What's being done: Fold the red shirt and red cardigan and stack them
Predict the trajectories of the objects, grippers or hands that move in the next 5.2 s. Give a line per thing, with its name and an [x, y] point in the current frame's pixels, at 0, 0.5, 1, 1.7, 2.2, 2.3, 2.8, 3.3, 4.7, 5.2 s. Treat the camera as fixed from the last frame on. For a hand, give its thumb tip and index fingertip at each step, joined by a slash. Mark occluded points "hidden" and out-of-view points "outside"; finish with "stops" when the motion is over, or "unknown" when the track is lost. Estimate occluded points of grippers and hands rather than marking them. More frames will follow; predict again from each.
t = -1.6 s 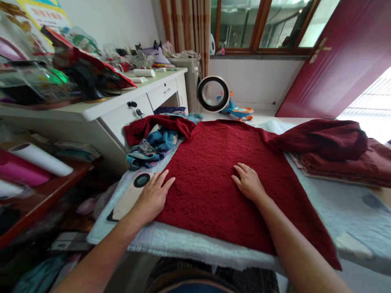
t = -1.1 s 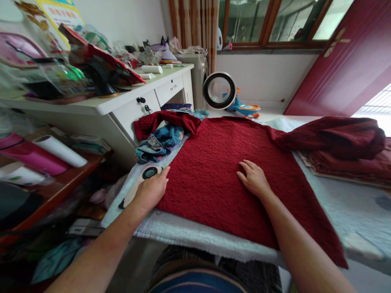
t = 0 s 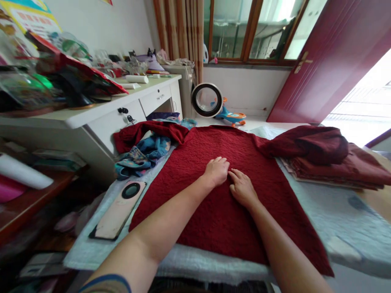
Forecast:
dark red textured long-sleeve shirt: [217, 179] [217, 179] [217, 179] [221, 173] [218, 175] [217, 175] [218, 176] [219, 177] [214, 180] [208, 179]
left hand: [226, 169]/[227, 166] [230, 170]/[225, 159] [229, 171]/[225, 160] [228, 170]/[225, 160] [233, 176]/[234, 152] [232, 177]/[236, 157] [228, 175]/[235, 172] [236, 159]/[237, 157] [184, 130]/[191, 124] [184, 154]/[185, 149]
right hand: [233, 184]/[228, 172] [239, 181]/[247, 172] [258, 176]/[263, 171] [317, 156]/[332, 147] [240, 187]/[233, 179] [253, 189]/[246, 183] [295, 215]/[297, 215] [297, 222]/[303, 208] [264, 231]/[252, 208] [250, 233]/[239, 225]

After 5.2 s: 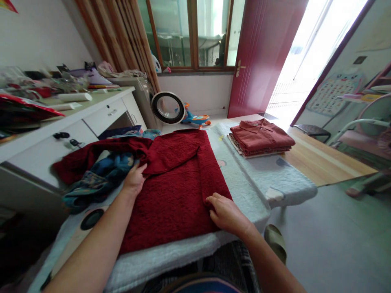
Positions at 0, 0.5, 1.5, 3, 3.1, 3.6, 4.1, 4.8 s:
left hand: [148, 164]/[148, 158] [170, 169]/[166, 164] [161, 164]/[156, 155] [216, 187]/[217, 175] unknown
right hand: [214, 210]/[206, 207] [215, 216]/[205, 205] [205, 219]/[203, 212] [214, 229]/[213, 208] [214, 232]/[212, 210] [220, 216]/[216, 203] [208, 162]/[205, 157] [203, 150]/[203, 145]

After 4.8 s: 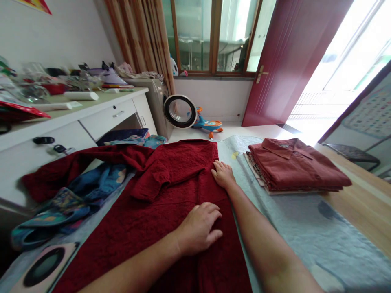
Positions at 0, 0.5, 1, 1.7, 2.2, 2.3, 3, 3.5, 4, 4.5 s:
dark red textured long-sleeve shirt: [176, 197] [179, 193] stops
left hand: [223, 234]/[224, 221] [214, 149]/[215, 143] [218, 146]/[217, 146] [217, 145]/[218, 146] [215, 152]/[217, 148] [216, 152]/[218, 148] [217, 155]/[219, 148] [218, 154]/[219, 149] [213, 163]/[216, 160] [218, 154]/[217, 149]

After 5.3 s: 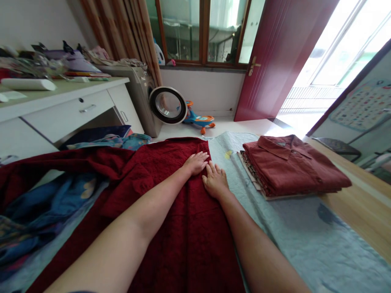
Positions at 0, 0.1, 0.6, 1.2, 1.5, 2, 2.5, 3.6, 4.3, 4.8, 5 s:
dark red textured long-sleeve shirt: [165, 199] [165, 199] [165, 199] [164, 204] [161, 207] [154, 214] stops
left hand: [207, 162]/[209, 156] [207, 162]/[209, 157] [208, 163]/[210, 156] [213, 194]/[219, 190] [211, 203]/[217, 195] [212, 207]/[220, 199] [219, 229]/[226, 217] outside/[224, 290] outside [191, 227]/[193, 218] [183, 204]/[186, 196]
right hand: [203, 176]/[206, 165] [203, 176]/[206, 165] [207, 203]/[209, 187] [213, 224]/[214, 201] [224, 225]/[221, 203] [223, 259]/[221, 233] outside/[225, 252] [215, 236]/[208, 219] [198, 219]/[195, 210] [203, 194]/[197, 196] [200, 176]/[196, 175]

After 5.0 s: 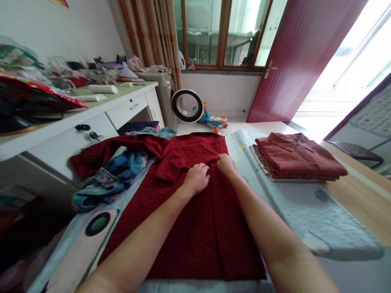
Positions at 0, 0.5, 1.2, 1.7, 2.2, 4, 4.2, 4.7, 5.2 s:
dark red textured long-sleeve shirt: [187, 185] [187, 181] [188, 176] [189, 175] [190, 176] [187, 166] [187, 167] [187, 185] [185, 184]
left hand: [209, 176]/[210, 172] [216, 159]/[216, 158] [218, 163]/[218, 158] [218, 163]/[217, 158] [200, 153]/[196, 146] [206, 143]/[214, 144] [229, 167]/[237, 168] [190, 165]/[196, 165] [195, 170]/[197, 162]
right hand: [220, 160]/[215, 161] [220, 162]/[215, 157] [216, 145]/[219, 145] [216, 142]/[219, 142] [217, 144]/[215, 144] unknown

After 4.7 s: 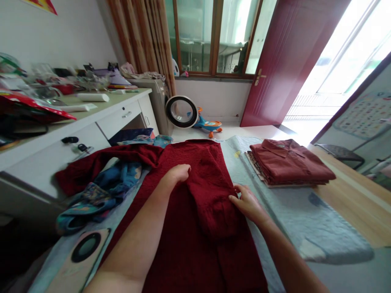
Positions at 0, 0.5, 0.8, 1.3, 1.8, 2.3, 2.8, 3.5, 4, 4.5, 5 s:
dark red textured long-sleeve shirt: [183, 195] [181, 195] [181, 196] [182, 197] [183, 195] [183, 198] [185, 192] [185, 186] stops
left hand: [186, 175]/[193, 174] [191, 179]/[193, 170] [189, 176]/[193, 170] [192, 176]/[196, 170] [193, 175]/[197, 171] [197, 176]/[196, 170] [197, 166]/[199, 170] [197, 170]/[197, 169] [215, 176]/[213, 166] [204, 169]/[203, 162] [205, 169]/[207, 164]
right hand: [231, 195]/[231, 189] [233, 198]/[235, 200] [238, 196]/[237, 199] [245, 230]/[248, 200] [247, 243]/[243, 225] [245, 241]/[238, 229] [224, 163]/[221, 163] [216, 144]/[215, 145] [214, 150]/[212, 147] [219, 150]/[221, 150] [220, 149]/[221, 148]

